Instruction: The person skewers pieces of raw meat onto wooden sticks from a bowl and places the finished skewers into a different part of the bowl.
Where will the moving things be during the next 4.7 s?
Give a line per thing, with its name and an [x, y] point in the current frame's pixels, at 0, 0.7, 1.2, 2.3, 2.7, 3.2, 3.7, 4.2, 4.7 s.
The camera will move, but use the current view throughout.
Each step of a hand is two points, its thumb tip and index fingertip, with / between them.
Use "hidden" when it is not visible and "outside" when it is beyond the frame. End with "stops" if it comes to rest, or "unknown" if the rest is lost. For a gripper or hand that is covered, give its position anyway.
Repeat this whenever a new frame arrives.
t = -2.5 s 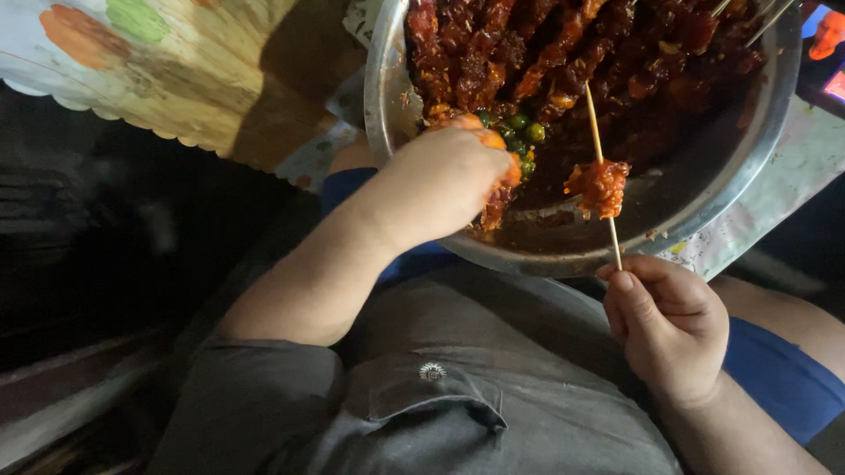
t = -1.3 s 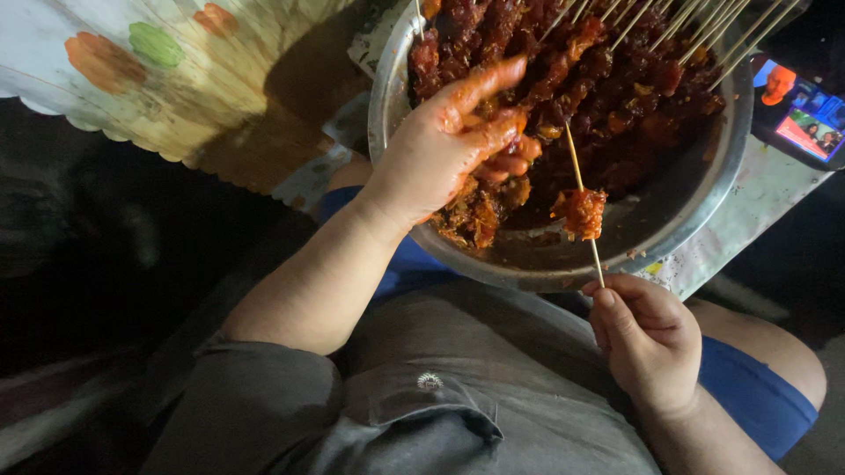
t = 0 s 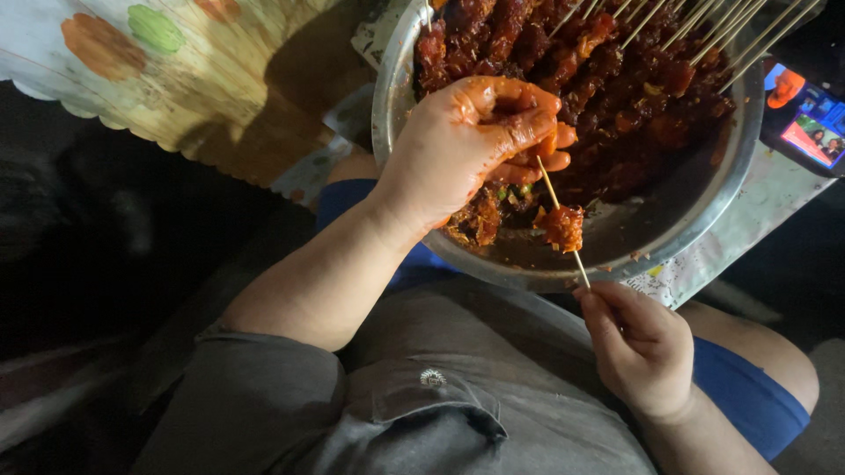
wooden skewer with meat: [564, 227] [569, 232] [571, 233] [583, 222] [622, 214] [629, 220] [628, 216] [621, 213] [592, 217]
small marinated meat chunk: [541, 137] [554, 167] [563, 172] [590, 192] [625, 180] [631, 184] [630, 181] [624, 182] [591, 190]
marinated meat strip: hidden hidden hidden hidden hidden hidden hidden [520, 188] [528, 156]
left hand: [537, 113]/[555, 105] [561, 150]/[561, 145] [551, 141]/[566, 149] [558, 164]/[591, 150] [534, 171]/[539, 153] [474, 224]/[484, 227] [475, 225]/[495, 223] [533, 167]/[552, 153] [534, 121]/[556, 95]
right hand: [589, 307]/[585, 293] [589, 306]/[583, 296] [586, 306]/[583, 296] [594, 307]/[583, 301] [629, 301]/[616, 294] [633, 308]/[622, 299] [633, 305]/[620, 297] [628, 304]/[615, 297] [611, 304]/[599, 295]

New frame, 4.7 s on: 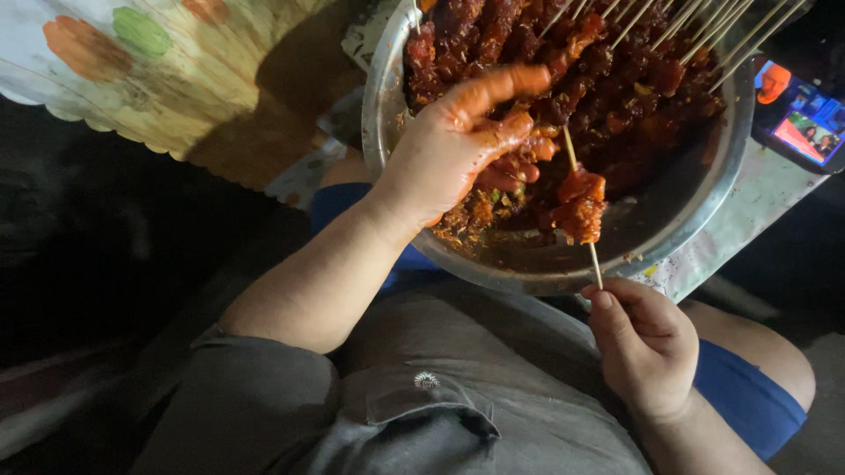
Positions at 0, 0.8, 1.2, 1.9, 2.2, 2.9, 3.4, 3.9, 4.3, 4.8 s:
wooden skewer with meat: [584, 215] [560, 222] [555, 222] [563, 224] [562, 228] [557, 232] [565, 229] [564, 231] [572, 232] [579, 219]
small marinated meat chunk: [582, 189] [556, 198] [550, 200] [562, 203] [559, 208] [553, 213] [561, 212] hidden hidden hidden
marinated meat strip: [518, 156] [527, 121] [519, 123] [536, 143] [544, 153] [525, 137] [545, 153] [555, 155] [574, 179] [583, 166]
left hand: [523, 121]/[544, 95] [517, 87]/[540, 104] [517, 94]/[537, 89] [526, 112]/[552, 117] [531, 123]/[566, 132] [514, 111]/[545, 100] [530, 128]/[566, 125] [530, 133]/[569, 140] [558, 165]/[588, 172] [560, 176]/[597, 149]
right hand: [603, 301]/[591, 292] [586, 304]/[577, 290] [581, 303]/[571, 290] [583, 302]/[578, 290] [585, 304]/[580, 291] [587, 307]/[582, 296] [587, 304]/[582, 291] [583, 307]/[579, 298] [585, 312]/[576, 303] [592, 306]/[582, 297]

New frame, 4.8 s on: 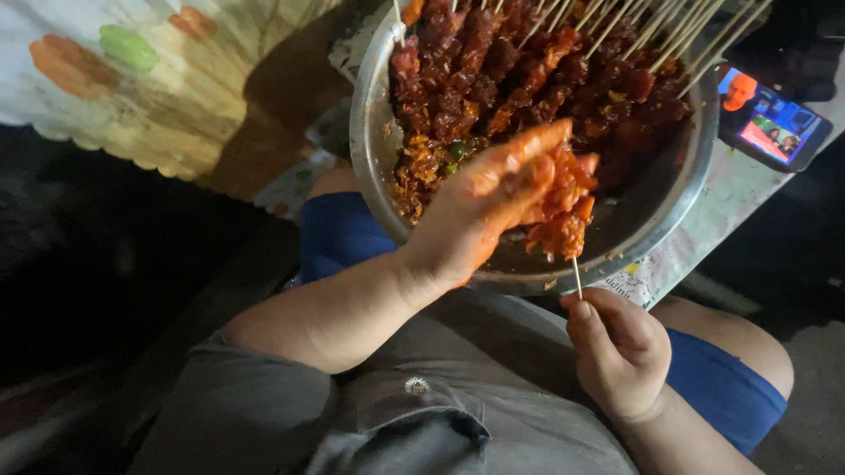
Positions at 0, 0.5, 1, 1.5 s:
marinated meat strip: [565, 174] [559, 156] [561, 154] [558, 177]
left hand: [543, 185]/[578, 157] [572, 208]/[592, 207] [579, 228]/[599, 223] [533, 151]/[567, 165]

